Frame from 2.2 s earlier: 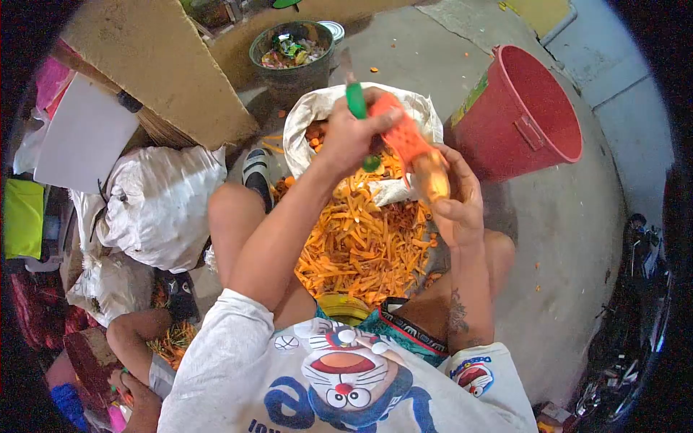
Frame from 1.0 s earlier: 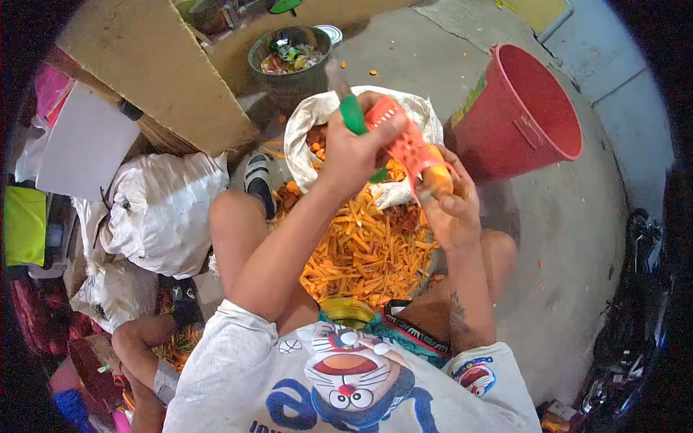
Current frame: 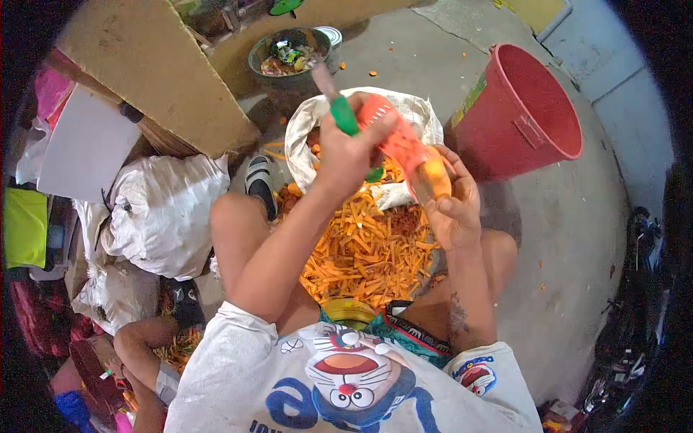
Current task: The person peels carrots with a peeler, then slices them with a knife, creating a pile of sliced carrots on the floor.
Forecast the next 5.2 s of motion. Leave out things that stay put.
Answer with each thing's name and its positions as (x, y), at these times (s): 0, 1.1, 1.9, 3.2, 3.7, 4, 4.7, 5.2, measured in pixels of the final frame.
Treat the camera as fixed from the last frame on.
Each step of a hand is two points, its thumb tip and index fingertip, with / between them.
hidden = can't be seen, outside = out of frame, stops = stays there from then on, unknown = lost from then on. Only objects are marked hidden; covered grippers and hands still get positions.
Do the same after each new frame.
orange plastic peeler: (396, 139) (388, 132) (372, 119) hidden (388, 211) (350, 154) (238, 98) (257, 100)
green-handled knife: (343, 113) (336, 109) (319, 109) (403, 163) (406, 167) (339, 117) (213, 95) (230, 93)
short carrot: (435, 173) (434, 178) (436, 168) (427, 169) (426, 169) (503, 126) hidden hidden
left hand: (380, 111)/(377, 107) (380, 108)/(375, 110) (366, 97)/(360, 101) (382, 177)/(380, 161) (382, 172)/(378, 164) (345, 135)/(337, 123) (231, 89)/(224, 93) (246, 90)/(240, 91)
right hand: (440, 204)/(433, 146) (445, 208)/(431, 146) (454, 199)/(431, 142) (435, 168)/(426, 157) (429, 173)/(428, 164) (514, 123)/(502, 113) (346, 117)/(344, 123) (376, 129)/(381, 133)

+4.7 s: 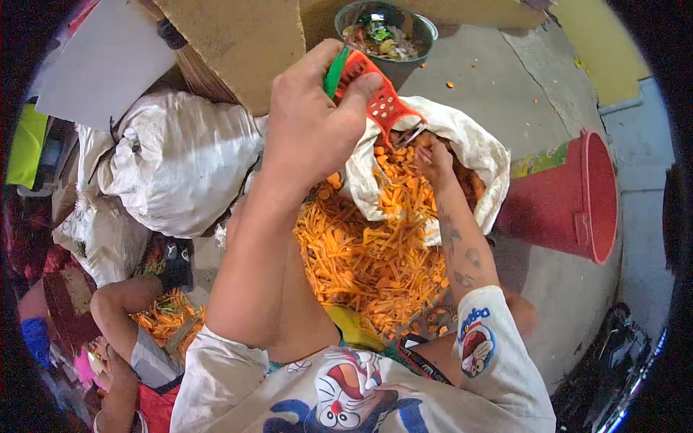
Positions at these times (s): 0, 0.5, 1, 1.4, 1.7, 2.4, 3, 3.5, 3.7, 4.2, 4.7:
orange plastic peeler: (379, 100) (412, 124) (481, 193) (501, 249) (485, 203) (517, 295) (494, 212) (483, 180) (506, 216) (498, 218) (516, 289)
green-handled knife: (337, 71) (374, 88) (443, 144) (489, 204) (462, 162) (512, 245) (468, 171) (445, 145) (477, 183) (470, 187) (512, 245)
large thick carrot: hidden (440, 176) (494, 228) (505, 264) (507, 284) (523, 296) (517, 296) (524, 292) (532, 273) (536, 273) (526, 288)
left hand: (373, 80)/(357, 78) (404, 100)/(389, 93) (484, 171)/(472, 163) (510, 233)/(500, 225) (494, 190)/(485, 179) (532, 281)/(525, 266) (499, 194)/(490, 186) (483, 157)/(473, 155) (508, 203)/(499, 198) (502, 209)/(491, 202) (531, 280)/(519, 266)
right hand: (430, 137)/(425, 141) (467, 176)/(467, 178) (510, 221)/(493, 209) (526, 254)/(510, 236) (525, 277)/(503, 263) (541, 290)/(521, 268) (538, 292)/(517, 268) (547, 288)/(525, 269) (550, 274)/(531, 256) (551, 273)/(536, 257) (542, 284)/(523, 262)

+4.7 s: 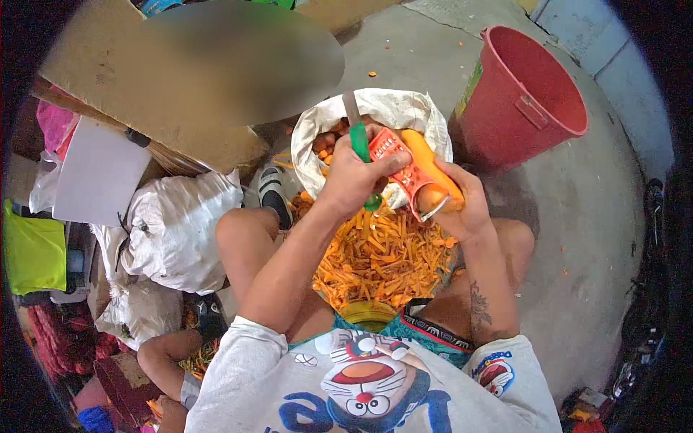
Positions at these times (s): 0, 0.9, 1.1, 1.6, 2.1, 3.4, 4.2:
orange plastic peeler: (403, 171) (339, 117) (405, 175) (351, 125) (354, 123) (333, 125) (344, 124)
green-handled knife: (358, 137) (290, 110) (351, 138) (301, 115) (302, 117) (286, 119) (295, 121)
large thick carrot: (433, 171) (424, 182) (432, 172) (426, 183) (425, 175) (421, 186) (417, 175)
left hand: (408, 153)/(393, 152) (344, 108)/(333, 107) (406, 160)/(391, 145) (344, 113)/(337, 113) (348, 114)/(334, 114) (330, 116)/(318, 115) (335, 113)/(326, 114)
right hand: (445, 157)/(412, 151) (449, 167)/(410, 163) (447, 155)/(412, 152) (448, 175)/(409, 162) (445, 161)/(412, 153) (439, 172)/(408, 173) (438, 167)/(405, 169)

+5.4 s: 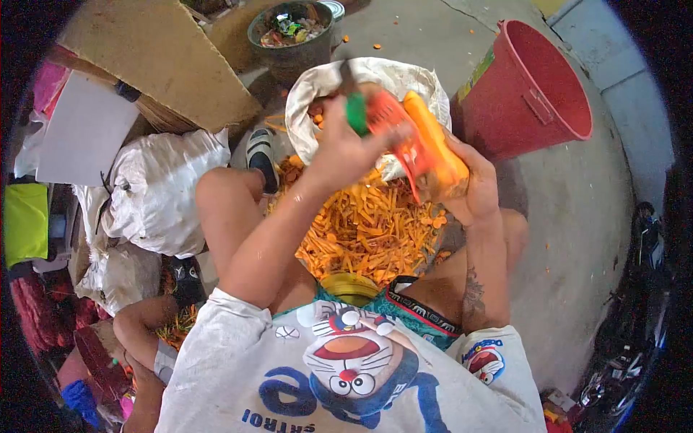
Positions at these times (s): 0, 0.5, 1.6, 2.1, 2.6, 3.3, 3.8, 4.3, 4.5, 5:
orange plastic peeler: (401, 139) (385, 109) (418, 154) (356, 85) (343, 79) (348, 83) (344, 80) (390, 130) (326, 73) (346, 182)
green-handled knife: (355, 110) (332, 88) (365, 119) (301, 74) (286, 74) (288, 74) (284, 75) (333, 104) (280, 67) (366, 134)
large thick carrot: (437, 143) (439, 156) (444, 150) (438, 163) (434, 163) (434, 164) (432, 161) (437, 156) (426, 166) (430, 162)
left hand: (405, 129)/(385, 115) (385, 99)/(367, 89) (409, 119)/(391, 106) (354, 73)/(341, 70) (337, 65)/(325, 67) (342, 67)/(330, 68) (339, 67)/(325, 68) (391, 115)/(377, 103) (327, 62)/(316, 63) (353, 151)/(347, 142)
right hand: (454, 137)/(421, 119) (454, 148)/(420, 128) (457, 138)/(426, 120) (459, 147)/(422, 131) (457, 146)/(421, 134) (453, 154)/(418, 132) (456, 153)/(418, 134) (453, 143)/(423, 125) (448, 161)/(410, 140) (416, 161)/(430, 147)

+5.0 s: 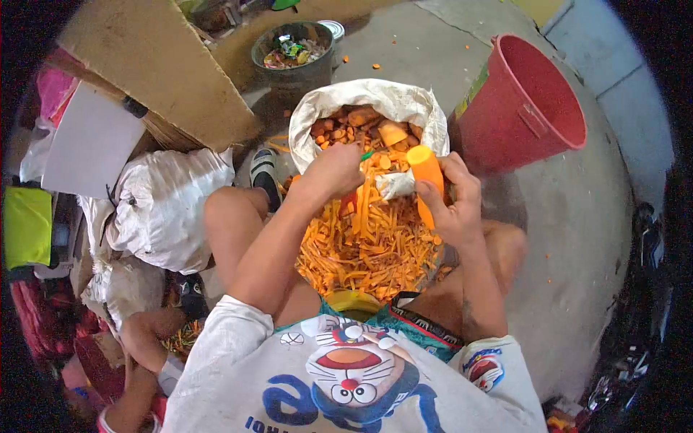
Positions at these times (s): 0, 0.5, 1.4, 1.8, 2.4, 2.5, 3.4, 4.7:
orange plastic peeler: (349, 202) (355, 170) hidden hidden (365, 202) (371, 194) (346, 148) (295, 122)
green-handled knife: (367, 156) (353, 132) (394, 173) (404, 174) (382, 155) (378, 148) (327, 114) (268, 123)
large thick carrot: (427, 182) (446, 163) (430, 168) (431, 171) (425, 177) (431, 173) hidden hidden
yellow plastic container seat: (351, 304) (351, 304) (351, 304) (351, 304) (351, 304) (351, 304) (347, 302) (359, 320)
left hand: (355, 173)/(350, 164) (348, 147)/(343, 130) (374, 180)/(372, 164) (389, 181)/(379, 169) (370, 172)/(364, 166) (369, 165)/(363, 158) (344, 127)/(336, 114) (291, 109)/(288, 114)
right hand: (414, 182)/(427, 168) (469, 147)/(430, 152) (414, 179)/(431, 176) (416, 187)/(434, 180) (414, 187)/(418, 175) (433, 170)/(425, 166) (342, 292)/(350, 296) (446, 173)/(443, 180)

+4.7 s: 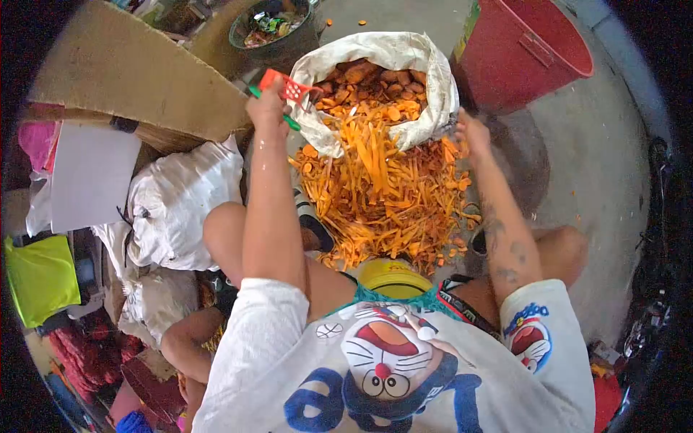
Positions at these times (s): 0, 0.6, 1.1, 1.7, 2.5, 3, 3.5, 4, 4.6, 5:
orange plastic peeler: (288, 89) (336, 98) (406, 91) (468, 126) (439, 108) (465, 118) (526, 211) (461, 214) (452, 208) (524, 192)
green-handled knife: (260, 96) (320, 93) (391, 74) (459, 105) (432, 88) (460, 93) (538, 182) (497, 184) (470, 178) (505, 154)
stubby unpeeled carrot: hidden hidden hidden hidden hidden hidden hidden (490, 208) (489, 207) (552, 205)
white sack of carrots: (374, 93) (387, 90) (447, 103) (491, 149) (471, 160) (471, 160) (480, 159) (487, 176) (503, 201) (503, 201)
yellow plastic container seat: (394, 279) (394, 279) (394, 279) (394, 279) (401, 279) (442, 294) (445, 308) stops
left hand: (281, 76)/(278, 83) (329, 85)/(332, 90) (407, 75)/(408, 78) (474, 112)/(472, 115) (449, 99)/(442, 103) (474, 104)/(468, 103) (544, 199)/(542, 173) (479, 191)/(485, 179) (458, 195)/(455, 180) (529, 179)/(517, 172)
right hand: (458, 113)/(457, 121) (464, 94)/(462, 99) (526, 128)/(515, 117) (557, 198)/(552, 189) (407, 268)/(412, 273) (446, 281)/(450, 286) (468, 231)/(474, 218) (514, 217)/(520, 213) (486, 211)/(496, 208) (562, 195)/(549, 193)

